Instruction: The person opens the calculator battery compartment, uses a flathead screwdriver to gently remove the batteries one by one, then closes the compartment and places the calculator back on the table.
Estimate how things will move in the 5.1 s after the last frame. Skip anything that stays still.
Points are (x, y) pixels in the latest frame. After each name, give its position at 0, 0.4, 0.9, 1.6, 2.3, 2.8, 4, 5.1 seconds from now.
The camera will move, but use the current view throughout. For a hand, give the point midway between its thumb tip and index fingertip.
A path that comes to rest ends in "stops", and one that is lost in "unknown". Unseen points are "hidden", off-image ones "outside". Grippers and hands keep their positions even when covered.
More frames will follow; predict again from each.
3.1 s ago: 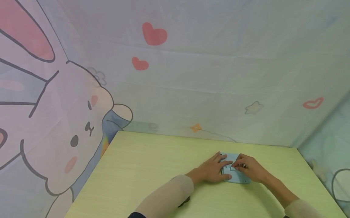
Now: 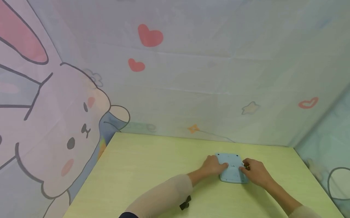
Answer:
light blue calculator: (231, 168) (231, 168) (230, 167) (228, 160) (229, 155) (228, 153) (231, 151) (231, 154)
left hand: (218, 162) (217, 163) (216, 165) (213, 155) (215, 148) (213, 148) stops
right hand: (235, 162) (236, 162) (235, 160) (237, 156) (237, 153) (236, 151) (240, 147) (239, 151)

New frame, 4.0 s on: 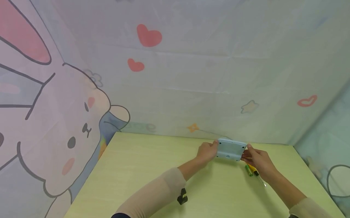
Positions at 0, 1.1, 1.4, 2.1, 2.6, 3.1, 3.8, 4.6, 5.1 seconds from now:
light blue calculator: (231, 150) (230, 153) (230, 153) (229, 155) (227, 161) (224, 163) stops
left hand: (213, 144) (211, 146) (214, 146) (211, 151) (211, 154) stops
right hand: (239, 146) (239, 150) (238, 151) (237, 155) (235, 157) (230, 159) (228, 160) stops

